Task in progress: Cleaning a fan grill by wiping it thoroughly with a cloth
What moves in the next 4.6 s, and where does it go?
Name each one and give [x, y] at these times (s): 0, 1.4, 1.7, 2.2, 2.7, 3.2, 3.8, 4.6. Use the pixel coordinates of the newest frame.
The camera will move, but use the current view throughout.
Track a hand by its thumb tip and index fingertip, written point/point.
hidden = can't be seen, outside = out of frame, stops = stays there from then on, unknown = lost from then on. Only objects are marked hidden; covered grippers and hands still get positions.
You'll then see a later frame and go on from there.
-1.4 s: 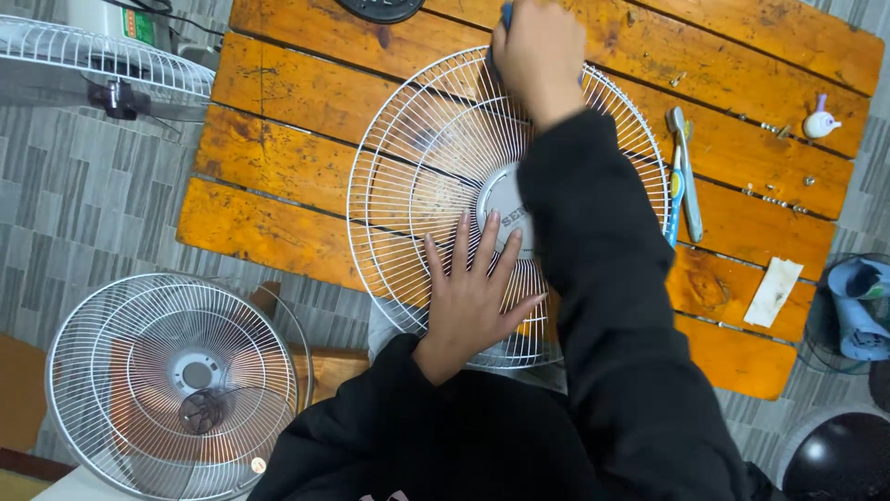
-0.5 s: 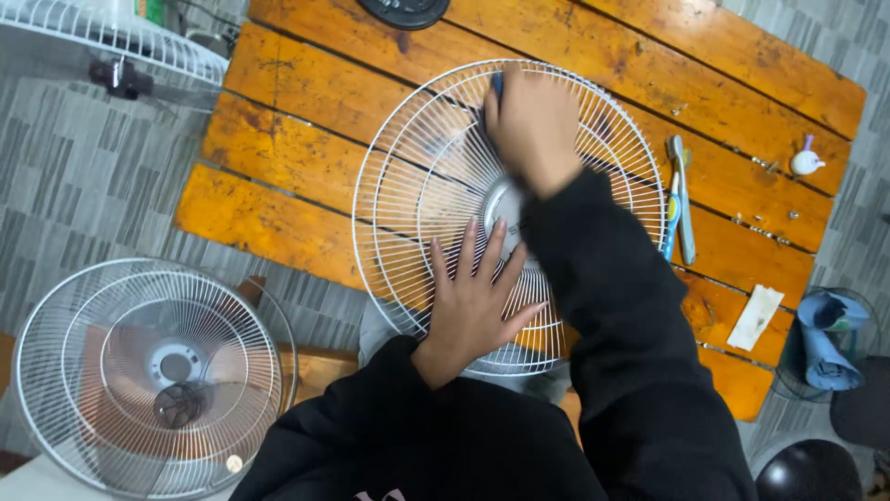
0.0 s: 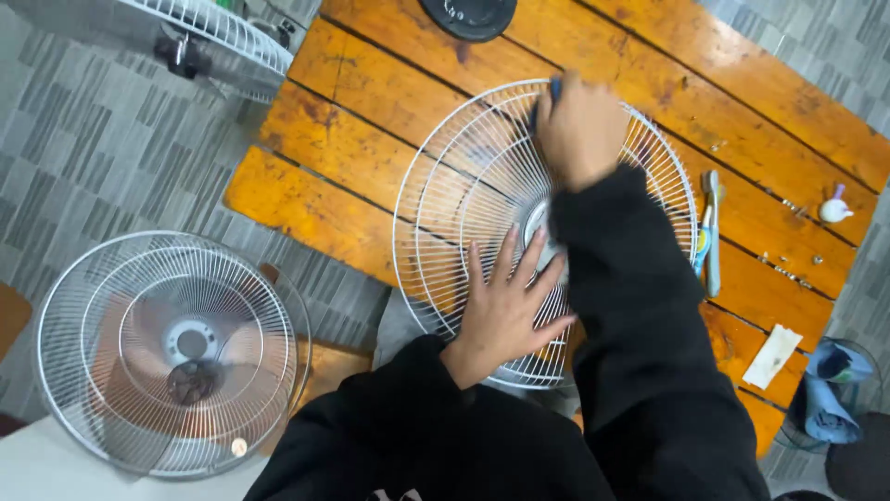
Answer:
blue cloth: [552, 95] [567, 211] [593, 124] [586, 139] [556, 200] [565, 203] [564, 197] [566, 177]
white SENKO front fan grill: [551, 237] [545, 245] [542, 246] [540, 259] stops
left hand: [561, 321]/[554, 259] [566, 323]/[544, 270] [552, 327]/[541, 260] [548, 350]/[546, 270] [552, 346]/[534, 273] [556, 348]/[534, 271] [559, 341]/[549, 270] [554, 346]/[539, 268]
right hand: [543, 99]/[562, 95] [567, 195]/[585, 203] [602, 109]/[623, 111] [568, 134]/[592, 136] [535, 204]/[549, 201] [535, 209]/[555, 204] [545, 195]/[564, 199] [559, 175]/[577, 175]

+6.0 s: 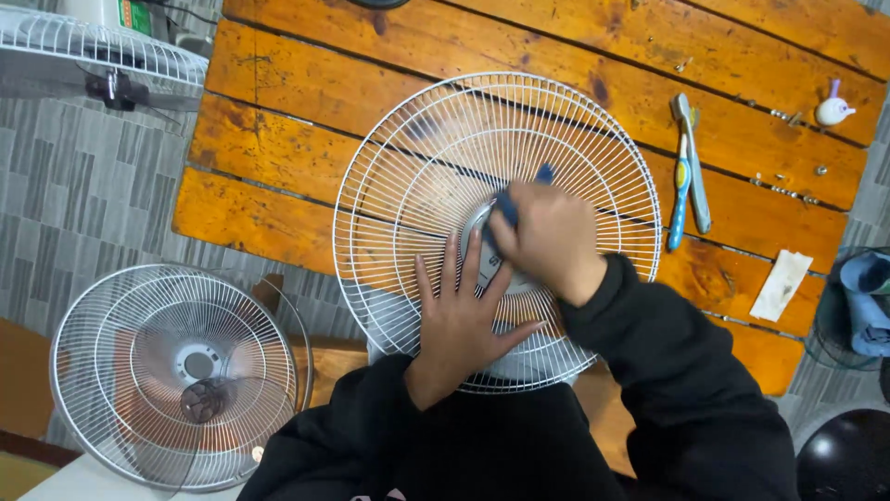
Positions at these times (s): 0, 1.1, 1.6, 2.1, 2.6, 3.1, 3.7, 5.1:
blue cloth: [510, 203] [532, 100] [562, 79] [566, 217] [707, 143] [743, 163] [568, 199] [591, 66]
right hand: [493, 210]/[515, 205] [524, 94]/[555, 95] [573, 49]/[597, 43] [604, 187]/[592, 148] [728, 208]/[724, 159] [816, 182]/[822, 134] [549, 308]/[552, 252] [576, 70]/[611, 51]

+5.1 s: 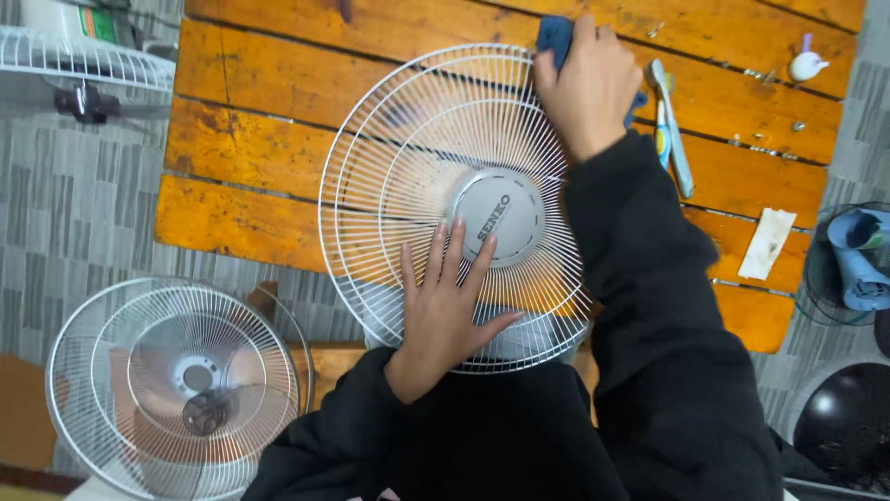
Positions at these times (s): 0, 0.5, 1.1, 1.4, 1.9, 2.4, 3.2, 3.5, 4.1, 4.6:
blue cloth: [560, 45] [500, 163] [525, 126] [529, 130] [524, 156] [527, 160] [517, 142] [575, 13] [588, 56] [530, 157]
right hand: [546, 49]/[579, 28] [485, 177]/[512, 169] [507, 148]/[526, 136] [525, 163]/[538, 140] [510, 185]/[522, 165] [517, 181]/[529, 167] [508, 164]/[525, 152] [567, 32]/[586, 16] [589, 69]/[605, 61] [524, 184]/[532, 160]

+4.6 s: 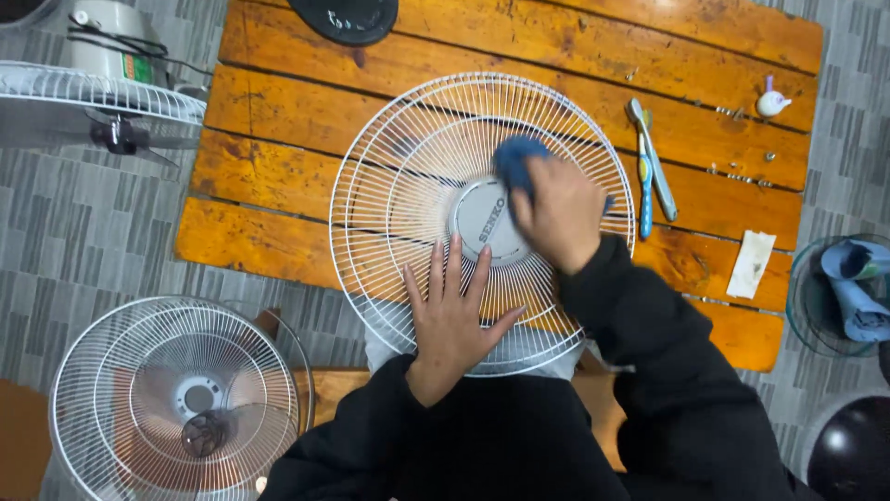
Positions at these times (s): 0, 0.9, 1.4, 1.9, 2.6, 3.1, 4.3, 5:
blue cloth: [524, 164] [509, 217] [508, 210] [534, 134] [510, 133] [497, 174] [520, 149] [542, 115]
white SENKO front fan grill: [489, 223] [481, 241] stops
left hand: [525, 310]/[485, 247] [501, 328]/[491, 273] [506, 315]/[493, 264] [510, 315]/[497, 257] stops
right hand: [520, 189]/[526, 167] [473, 249]/[487, 228] [478, 234]/[494, 216] [519, 174]/[527, 156] [509, 179]/[505, 162] [493, 245]/[494, 225] [521, 206]/[520, 185] [541, 149]/[542, 132]

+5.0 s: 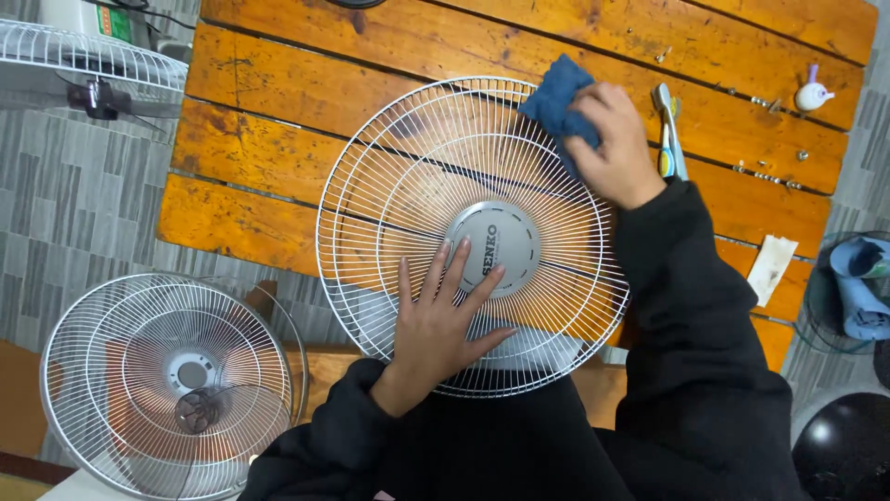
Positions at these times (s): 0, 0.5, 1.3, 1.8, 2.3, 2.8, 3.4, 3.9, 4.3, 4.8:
blue cloth: [565, 106] [569, 108] [608, 149] [575, 132] [565, 130] [540, 150] [545, 124] [561, 129] [549, 169] [587, 133]
left hand: [513, 329]/[502, 266] [513, 325]/[504, 267] [515, 332]/[501, 267] [513, 324]/[504, 266] [517, 321]/[506, 263] [519, 324]/[506, 266] [520, 321]/[503, 262] [519, 321]/[501, 264] [520, 325]/[502, 264] [515, 310]/[503, 245]
right hand: [561, 146]/[562, 126] [568, 147]/[568, 126] [628, 183]/[635, 174] [577, 166]/[578, 137] [566, 177]/[560, 151] [544, 209]/[536, 185] [547, 167]/[544, 148] [574, 186]/[565, 165] [545, 234]/[540, 210] [567, 198]/[572, 170]

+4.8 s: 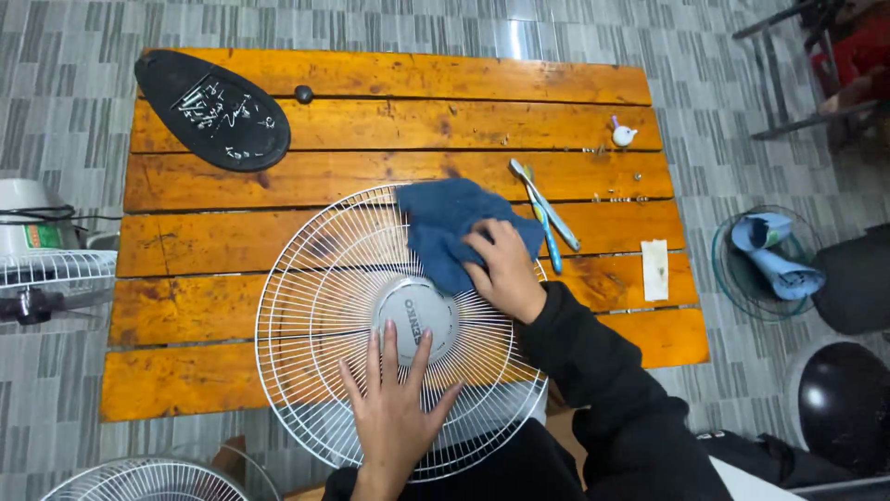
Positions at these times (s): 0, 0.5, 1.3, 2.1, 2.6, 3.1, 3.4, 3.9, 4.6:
blue cloth: [456, 225] [473, 221] [463, 241] [478, 295] [504, 237] [448, 224] [415, 272] [396, 202] [382, 204]
white SENKO front fan grill: [413, 324] [406, 328] [415, 333] [416, 337] [407, 334] [397, 338] [396, 333] [394, 336] [388, 332]
left hand: [461, 390]/[427, 335] [456, 391]/[423, 338] [466, 399]/[430, 346] [465, 399]/[427, 350] [453, 415]/[422, 353] [452, 407]/[413, 354] [448, 403]/[411, 357] [450, 403]/[410, 351] [413, 383]/[361, 344]
right hand: [463, 278]/[456, 256] [474, 265]/[469, 241] [488, 288]/[478, 265] [478, 356]/[471, 328] [515, 273]/[518, 257] [448, 250]/[446, 229] [410, 347]/[407, 326] [393, 230]/[382, 207] [376, 232]/[367, 205]

